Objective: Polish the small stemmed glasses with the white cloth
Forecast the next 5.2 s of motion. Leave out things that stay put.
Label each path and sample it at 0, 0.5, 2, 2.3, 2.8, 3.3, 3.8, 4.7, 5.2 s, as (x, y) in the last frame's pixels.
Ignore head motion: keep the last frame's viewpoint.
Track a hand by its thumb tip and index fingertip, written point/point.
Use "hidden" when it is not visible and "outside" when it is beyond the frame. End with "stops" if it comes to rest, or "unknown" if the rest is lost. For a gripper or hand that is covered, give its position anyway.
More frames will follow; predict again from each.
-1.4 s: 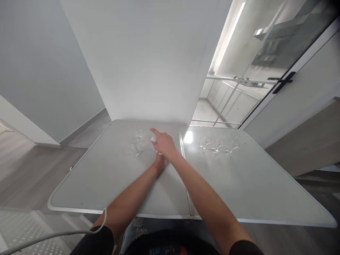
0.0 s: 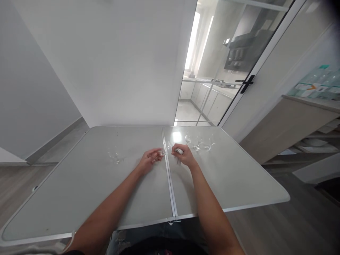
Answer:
white cloth: (178, 156) (165, 159) (170, 147) (162, 149) stops
small stemmed glass: (162, 152) (152, 148) (154, 150) (151, 149) (154, 150) (152, 150) stops
left hand: (157, 155)/(161, 153) (149, 148)/(149, 146) (152, 149)/(152, 147) (149, 148)/(149, 145) (152, 149)/(154, 147) (151, 149)/(153, 146) (150, 148)/(152, 145) stops
right hand: (172, 152)/(173, 154) (162, 150)/(163, 152) (170, 144)/(171, 145) (166, 148)/(162, 146) (165, 152)/(167, 151) (164, 157)/(168, 154) (164, 154)/(166, 148) (163, 151)/(164, 150) (164, 154)/(166, 146)

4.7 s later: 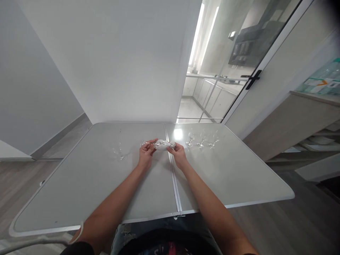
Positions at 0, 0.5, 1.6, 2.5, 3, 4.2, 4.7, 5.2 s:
white cloth: (164, 145) (165, 146) (165, 146) (178, 138) (180, 138) (174, 142) (165, 149) (171, 144)
small stemmed glass: (156, 145) (155, 146) (156, 146) (162, 146) (168, 150) (169, 148) (164, 152) (164, 150)
left hand: (154, 145)/(154, 142) (153, 144)/(154, 141) (155, 146)/(157, 143) (162, 151)/(162, 143) (168, 155)/(170, 154) (166, 151)/(166, 155) (164, 155)/(162, 157) (160, 153)/(157, 155)
right hand: (167, 148)/(167, 146) (168, 150)/(170, 142) (169, 149)/(168, 147) (173, 143)/(176, 138) (180, 140)/(179, 138) (173, 147)/(170, 138) (170, 151)/(165, 144) (169, 150)/(165, 140)

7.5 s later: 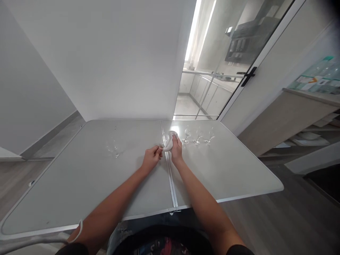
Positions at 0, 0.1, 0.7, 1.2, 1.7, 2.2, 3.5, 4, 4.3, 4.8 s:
white cloth: (169, 143) (165, 147) (159, 146) (160, 148) (159, 144) (160, 146) (158, 146) (171, 144) (164, 141) (161, 143)
small stemmed glass: (164, 145) (162, 143) (154, 140) (154, 143) (153, 141) (152, 141) (150, 143) (152, 145) (149, 143) (149, 146)
left hand: (161, 149)/(162, 156) (161, 148)/(162, 154) (155, 144)/(153, 148) (151, 141)/(151, 141) (151, 143)/(148, 136) (151, 144)/(148, 137) (151, 143)/(146, 136) (146, 141)/(144, 135) (144, 140)/(141, 136) (156, 145)/(153, 143)
right hand: (173, 136)/(169, 135) (169, 137)/(165, 138) (159, 148)/(160, 143) (158, 149)/(159, 145) (157, 152)/(157, 148) (159, 153)/(159, 148) (158, 153)/(157, 148) (169, 141)/(169, 140) (164, 143)/(163, 138) (162, 142)/(159, 142)

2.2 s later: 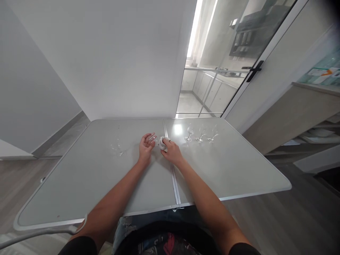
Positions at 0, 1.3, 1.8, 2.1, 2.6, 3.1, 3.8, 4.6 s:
white cloth: (163, 144) (160, 144) (173, 142) (166, 139) (164, 141) (160, 147) (160, 146) (160, 144)
small stemmed glass: (155, 140) (153, 141) (154, 143) (151, 141) (151, 144) (149, 145) stops
left hand: (154, 142)/(150, 135) (153, 141)/(148, 135) (149, 139)/(147, 133) (147, 138)/(143, 134) (158, 143)/(155, 141) stops
right hand: (162, 151)/(161, 146) (160, 151)/(160, 146) (171, 139)/(171, 138) (166, 141)/(166, 136) (164, 140)/(161, 140) (162, 140)/(158, 142) (162, 143)/(159, 140) (161, 144)/(159, 140)

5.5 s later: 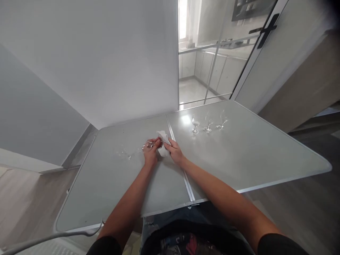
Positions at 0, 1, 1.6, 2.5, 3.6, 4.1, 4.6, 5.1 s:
white cloth: (164, 143) (170, 151) (184, 141) (210, 145) (136, 161) (167, 148) (170, 150) (174, 134)
small stemmed glass: (152, 145) (150, 142) (183, 135) (202, 137) (205, 138) stops
small stemmed glass: (126, 153) (126, 153) (126, 153) (126, 153) (128, 155) (156, 137) (154, 139) (160, 141)
left hand: (159, 140)/(156, 140) (158, 139)/(157, 140) (166, 144)/(166, 140) (163, 143)/(169, 147) (156, 137)/(162, 145) (152, 139)/(154, 135) (149, 138)/(150, 136) (156, 140)/(157, 138)
right hand: (164, 143)/(160, 138) (167, 141)/(167, 146) (180, 138)/(179, 138) (206, 136)/(206, 139) (125, 157)/(130, 154) (162, 136)/(164, 141) (169, 138)/(169, 136) (174, 135)/(177, 136)

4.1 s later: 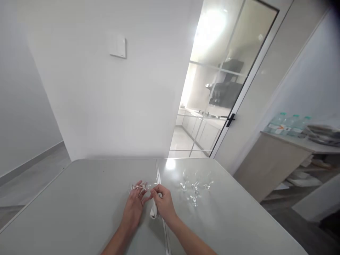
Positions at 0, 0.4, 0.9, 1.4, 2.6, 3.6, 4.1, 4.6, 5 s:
white cloth: (155, 208) (158, 211) (165, 190) (153, 201) hidden (153, 202) (149, 197) (151, 197) (161, 184)
small stemmed glass: (144, 188) (141, 189) (147, 194) (145, 197) (145, 194) (144, 195) (142, 193) (143, 194) (141, 188)
left hand: (140, 190)/(141, 183) (136, 189)/(137, 185) (144, 193)/(145, 189) (145, 191)/(147, 197) (142, 191)/(145, 189) (142, 190)/(146, 188) (140, 189)/(145, 187) (143, 189)/(144, 196) (137, 187)/(139, 187)
right hand: (152, 190)/(152, 196) (159, 194)/(159, 190) (166, 190)/(168, 192) (157, 209)/(156, 189) unknown

